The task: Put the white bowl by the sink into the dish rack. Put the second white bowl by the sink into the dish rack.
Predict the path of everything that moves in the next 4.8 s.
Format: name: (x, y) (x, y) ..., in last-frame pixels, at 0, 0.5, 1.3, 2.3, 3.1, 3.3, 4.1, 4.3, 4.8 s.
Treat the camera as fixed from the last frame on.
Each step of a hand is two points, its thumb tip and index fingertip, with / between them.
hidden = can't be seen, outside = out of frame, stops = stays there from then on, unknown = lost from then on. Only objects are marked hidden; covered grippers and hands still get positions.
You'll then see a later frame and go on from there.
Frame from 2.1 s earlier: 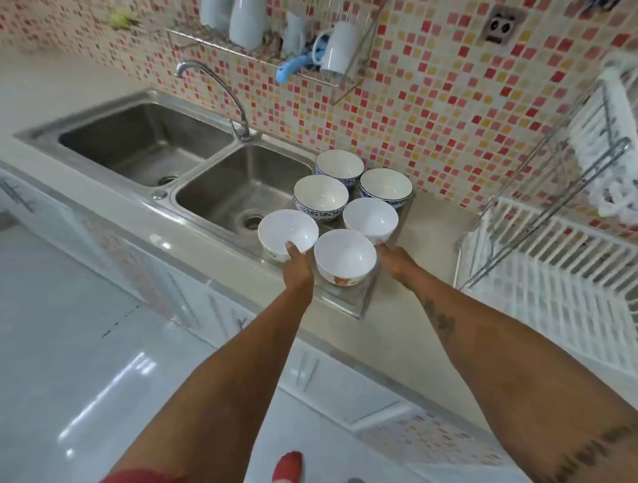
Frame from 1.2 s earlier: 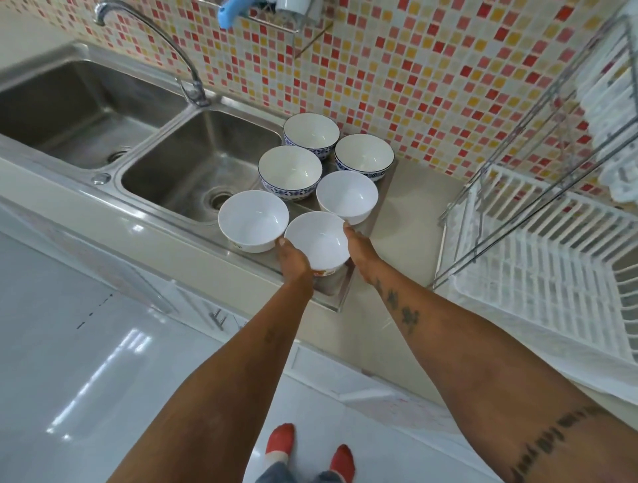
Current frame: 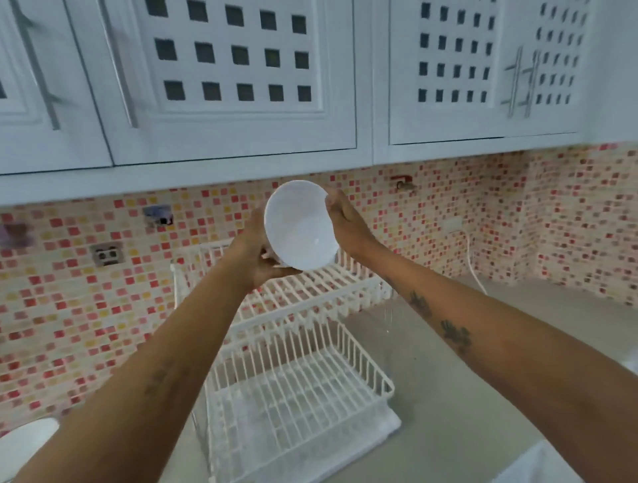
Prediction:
white bowl with cartoon print: (301, 225) (333, 255) (321, 280) stops
white bowl with cartoon print: outside outside outside outside outside outside (208, 217) (287, 206) (327, 244)
left hand: (275, 206)/(284, 225) (348, 275)/(323, 249) (308, 247)/(287, 239) outside outside outside (175, 202)/(214, 205) (259, 193)/(289, 206) (344, 251)/(312, 229)
right hand: (328, 197)/(315, 193) (333, 241)/(329, 234) (317, 233)/(313, 235) outside outside outside (255, 183)/(234, 185) (328, 181)/(311, 181) (335, 225)/(344, 236)

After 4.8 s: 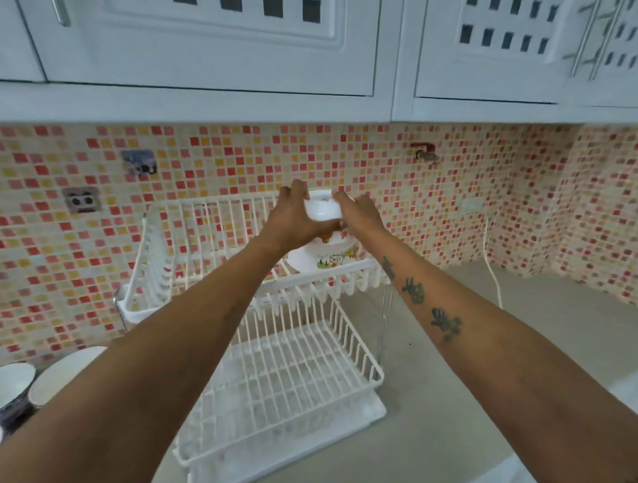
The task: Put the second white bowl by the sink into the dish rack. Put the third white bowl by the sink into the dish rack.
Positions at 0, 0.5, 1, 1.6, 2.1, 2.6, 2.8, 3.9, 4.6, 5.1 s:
white bowl with cartoon print: (323, 214) (325, 233) (317, 248) stops
white bowl with cartoon print: (50, 442) (50, 442) (50, 442) (50, 442) (50, 442) (56, 443) (57, 444) outside (316, 176) (320, 209)
left hand: (342, 224)/(307, 193) (339, 253)/(310, 214) (286, 226)/(263, 197) outside outside outside/(20, 466) outside/(25, 464) unknown
right hand: (335, 192)/(345, 206) (336, 217)/(344, 218) (328, 195)/(328, 199) outside (45, 362)/(46, 371) (74, 395)/(81, 410) (71, 400)/(81, 409) (21, 204)/(55, 181) (368, 156)/(338, 174) (331, 185)/(335, 202)

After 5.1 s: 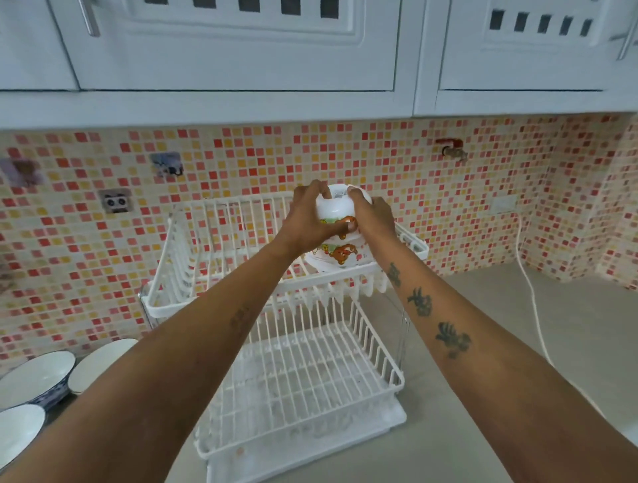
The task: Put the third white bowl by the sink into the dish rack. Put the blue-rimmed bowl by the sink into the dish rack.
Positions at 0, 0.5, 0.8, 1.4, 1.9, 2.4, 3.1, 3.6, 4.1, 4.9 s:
white bowl with cartoon print: (338, 208) (341, 227) (342, 229) hidden hidden hidden hidden (348, 230) stops
blue-rimmed patterned bowl: (17, 431) (17, 431) (17, 431) (17, 431) (17, 431) outside outside outside (214, 191) (245, 259)
left hand: (352, 227)/(331, 200) (353, 249)/(333, 215) (348, 226)/(318, 194) outside outside outside outside unknown
right hand: (349, 184)/(354, 201) (357, 205)/(357, 216) (357, 198)/(364, 200) (24, 207)/(9, 212) (11, 375)/(17, 406) (23, 395)/(29, 407) (9, 400)/(10, 411) outside (275, 172)/(251, 174) (240, 234)/(248, 243)

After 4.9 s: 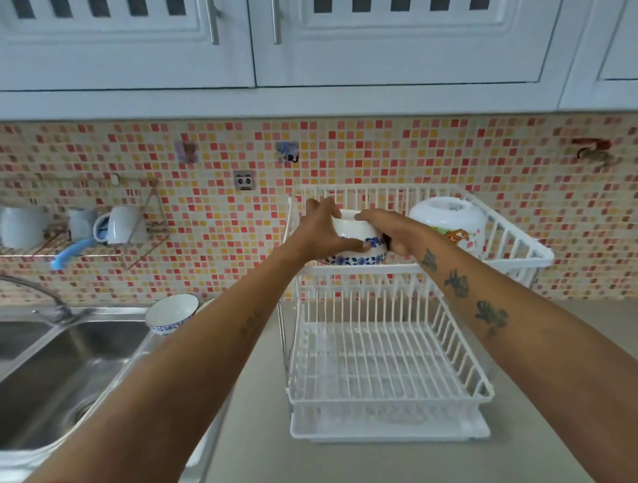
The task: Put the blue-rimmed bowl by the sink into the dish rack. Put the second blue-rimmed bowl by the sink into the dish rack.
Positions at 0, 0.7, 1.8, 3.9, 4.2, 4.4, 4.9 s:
blue-rimmed patterned bowl: (354, 239) (343, 246) stops
blue-rimmed patterned bowl: (206, 305) (206, 305) (206, 305) (198, 189) (318, 181) (344, 180) (354, 213)
left hand: (365, 247)/(338, 217) (322, 181)/(300, 175) (160, 316)/(182, 334) unknown
right hand: (352, 216)/(354, 226) (365, 179)/(363, 189) (242, 278)/(235, 287) (268, 150)/(254, 142) (389, 124)/(352, 146) (401, 132)/(370, 159) (367, 190)/(357, 206)

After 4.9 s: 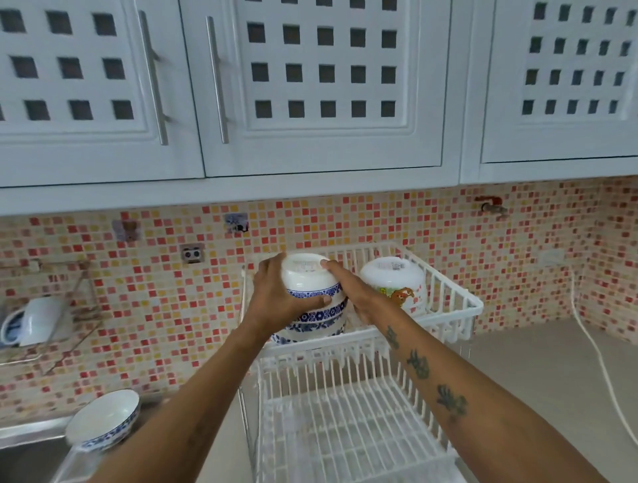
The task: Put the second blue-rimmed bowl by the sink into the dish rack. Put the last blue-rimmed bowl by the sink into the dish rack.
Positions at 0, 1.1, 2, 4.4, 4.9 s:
blue-rimmed patterned bowl: (309, 284) (307, 306) hidden (310, 318) (310, 318)
blue-rimmed patterned bowl: (103, 420) (103, 420) (103, 420) (239, 262) (306, 260)
left hand: (327, 299)/(290, 254) (327, 293)/(284, 259) outside/(27, 390) (200, 252)/(243, 256) (323, 267)/(285, 232)
right hand: (319, 261)/(311, 276) (311, 273)/(323, 283) (77, 355)/(80, 374) (284, 202)/(267, 196) (317, 222)/(317, 233)

